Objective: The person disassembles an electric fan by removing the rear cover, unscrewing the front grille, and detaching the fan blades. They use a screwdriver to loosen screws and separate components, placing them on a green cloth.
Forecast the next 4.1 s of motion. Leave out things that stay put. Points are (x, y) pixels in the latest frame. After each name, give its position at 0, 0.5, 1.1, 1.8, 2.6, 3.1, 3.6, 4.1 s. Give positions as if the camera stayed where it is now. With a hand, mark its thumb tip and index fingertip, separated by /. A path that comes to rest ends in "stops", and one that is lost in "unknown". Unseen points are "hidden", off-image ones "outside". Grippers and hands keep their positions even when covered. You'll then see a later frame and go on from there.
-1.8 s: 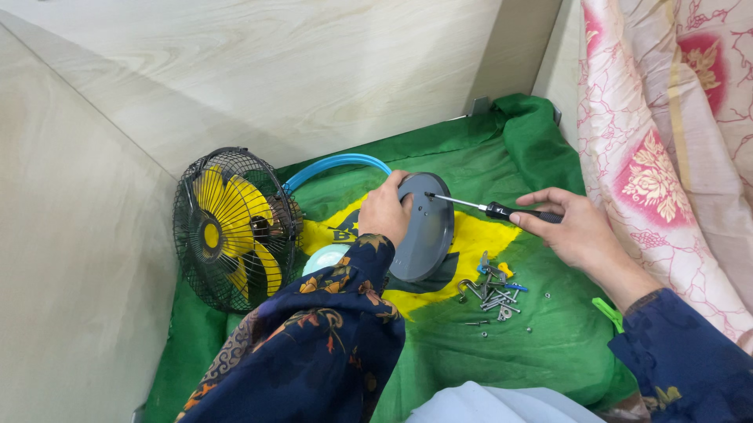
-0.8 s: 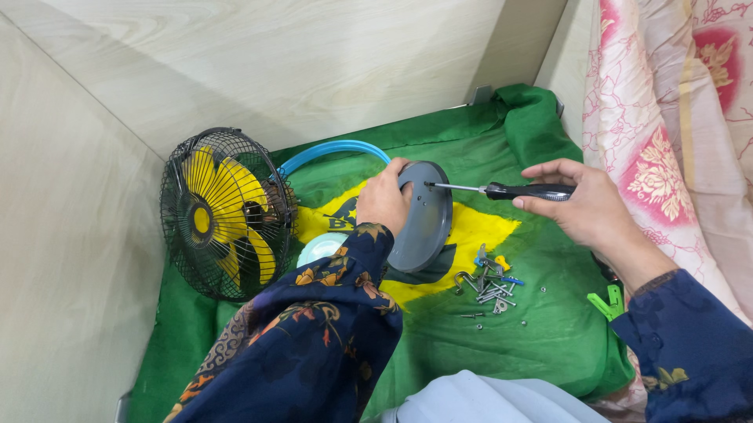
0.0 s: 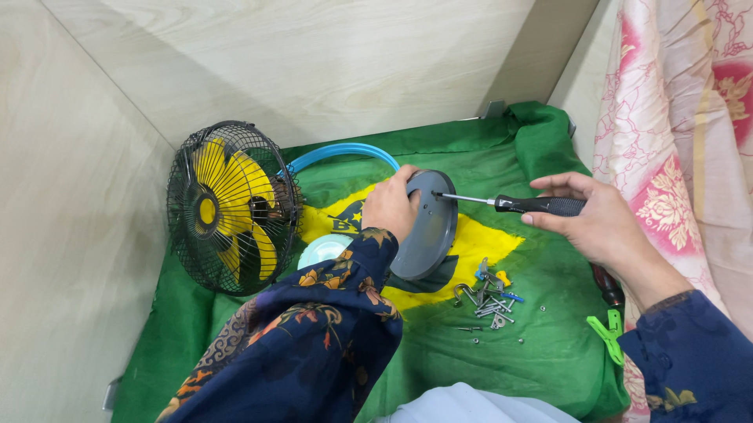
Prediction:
black-handled screwdriver: (507, 203) (508, 195) (506, 195) (504, 197) (505, 217) (531, 215) (521, 251) (519, 250)
left hand: (420, 191)/(416, 171) (420, 192)/(416, 171) (418, 191)/(414, 172) (418, 192)/(415, 174) (419, 193)/(415, 173) (411, 195)/(432, 167) (422, 184)/(425, 173) (425, 181)/(424, 180)
right hand: (524, 219)/(532, 187) (530, 204)/(548, 167) (538, 193)/(545, 170) (528, 208)/(538, 179) (522, 241)/(527, 210) (551, 226)/(539, 219) (517, 269)/(530, 253) (516, 267)/(524, 254)

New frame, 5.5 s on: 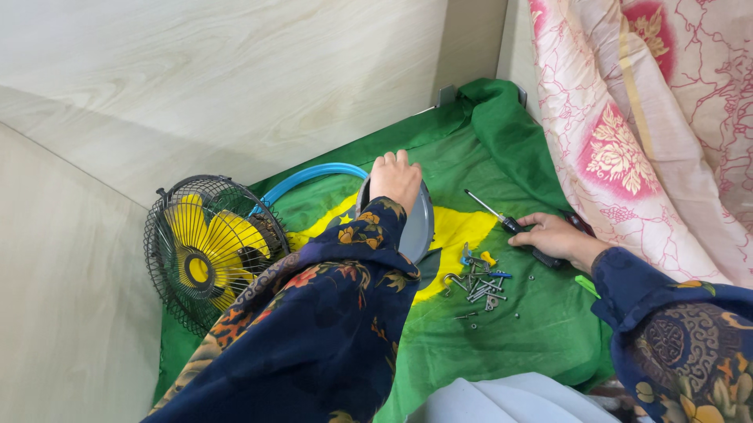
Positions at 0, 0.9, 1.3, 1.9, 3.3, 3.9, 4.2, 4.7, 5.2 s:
black-handled screwdriver: (511, 224) (510, 225) (512, 225) (511, 226) (513, 224) (513, 224) (505, 202) (472, 218) (462, 223)
round gray fan base: (413, 221) (413, 224) (416, 224) (415, 222) (397, 213) (411, 222) (401, 220) stops
left hand: (406, 181)/(407, 176) (406, 185)/(407, 179) (411, 184)/(408, 183) (408, 184)/(408, 180) (445, 265)/(452, 244) (405, 194)/(405, 168) (379, 198)/(355, 166) (370, 204)/(372, 170) (384, 208)/(371, 175)
right hand: (512, 243)/(518, 228) (514, 244)/(518, 229) (514, 244)/(519, 229) (514, 244)/(518, 228) (516, 243)/(520, 227) (515, 237)/(518, 231) (510, 209)/(508, 214) (484, 227)/(476, 219) (473, 231)/(468, 222)

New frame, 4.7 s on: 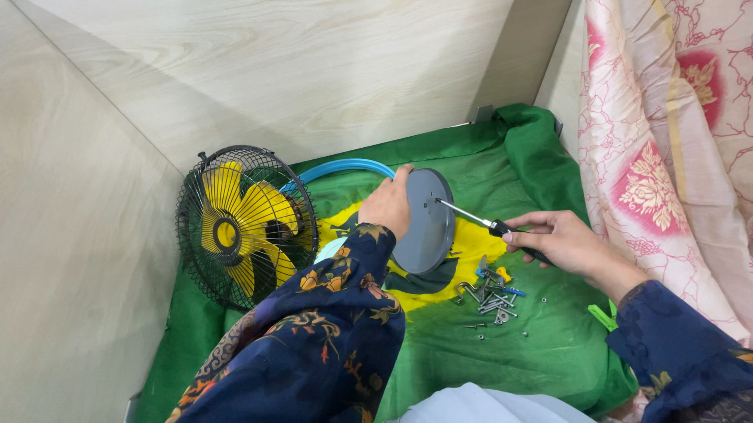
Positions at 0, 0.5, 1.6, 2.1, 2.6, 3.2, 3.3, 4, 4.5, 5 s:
black-handled screwdriver: (499, 229) (488, 232) (487, 218) (487, 221) (491, 219) (492, 219) (494, 218) (492, 218) (488, 216) (496, 213)
left hand: (401, 197)/(409, 164) (414, 203)/(408, 168) (412, 205)/(407, 167) (408, 201)/(402, 170) (414, 194)/(419, 198) (412, 196)/(418, 200) (411, 196)/(418, 201) (410, 198)/(414, 202) (411, 193)/(417, 198) (420, 198)/(415, 197)
right hand: (511, 239)/(503, 231) (498, 242)/(493, 233) (494, 226)/(494, 211) (491, 225)/(493, 223) (508, 232)/(495, 215) (514, 208)/(499, 216) (514, 212)/(503, 217) (514, 213)/(507, 218) (499, 215)/(510, 226) (509, 221)/(517, 208)

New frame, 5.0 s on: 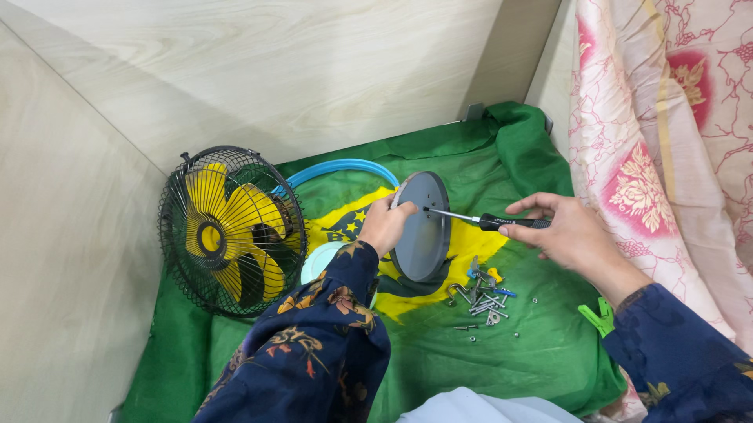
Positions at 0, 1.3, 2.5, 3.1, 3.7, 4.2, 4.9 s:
left hand: (413, 207)/(408, 205) (411, 214)/(410, 206) (405, 219)/(403, 210) (405, 218)/(403, 209) (407, 220)/(401, 188) (406, 224)/(401, 194) (405, 225)/(399, 195)
right hand: (504, 231)/(512, 216) (512, 240)/(518, 225) (518, 217)/(526, 220) (517, 227)/(526, 215) (518, 225)/(525, 201) (522, 197)/(531, 194) (526, 192)/(535, 195)

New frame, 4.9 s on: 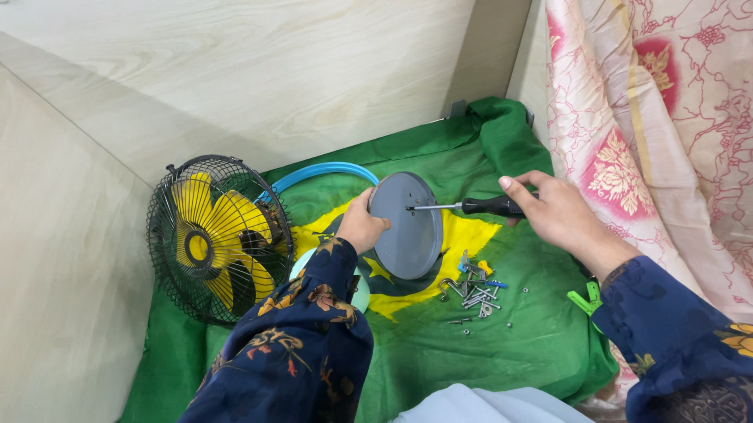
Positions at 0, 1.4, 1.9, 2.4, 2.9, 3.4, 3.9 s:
black-handled screwdriver: (473, 206) (470, 206) (473, 219) (470, 222) (471, 222) (473, 222) (472, 231)
right hand: (502, 184)/(512, 187) (496, 199)/(497, 198) (497, 209)/(492, 218) (484, 222)/(494, 223) (488, 237)/(491, 218) (490, 243)/(487, 218) (484, 247)/(481, 229)

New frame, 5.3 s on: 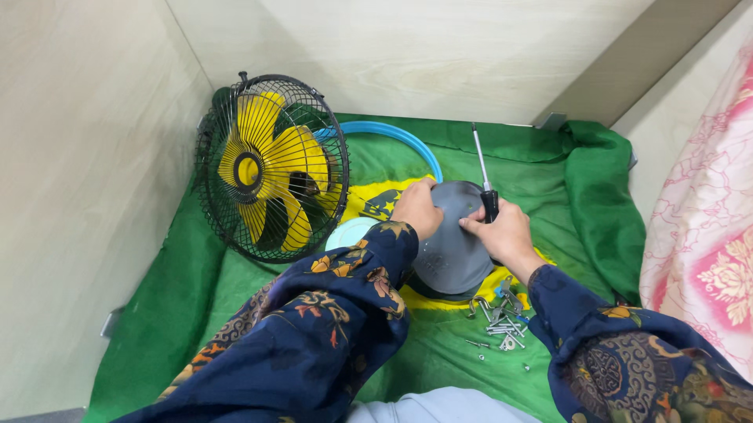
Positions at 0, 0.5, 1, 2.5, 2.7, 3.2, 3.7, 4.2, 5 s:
black-handled screwdriver: (489, 201) (484, 200) (493, 203) (562, 275) (560, 266) (542, 248) (534, 233) (527, 228) (531, 234)
round gray fan base: (453, 239) (455, 238) (453, 236) (456, 246) (460, 246) (467, 250) (477, 255) (474, 249) (460, 247)
left hand: (440, 209)/(435, 187) (438, 208)/(437, 189) (439, 210)/(438, 192) (443, 216)/(445, 199) (445, 218)/(448, 198) (453, 226)/(452, 206) (481, 257)/(485, 230) (483, 252)/(485, 228) (457, 234)/(466, 214)
right hand: (463, 223)/(479, 221) (465, 223)/(477, 221) (472, 222)/(482, 223) (535, 295)/(548, 296) (531, 286)/(541, 285) (510, 269)/(522, 265) (499, 248)/(500, 244) (495, 243)/(494, 237) (497, 249)/(511, 242)

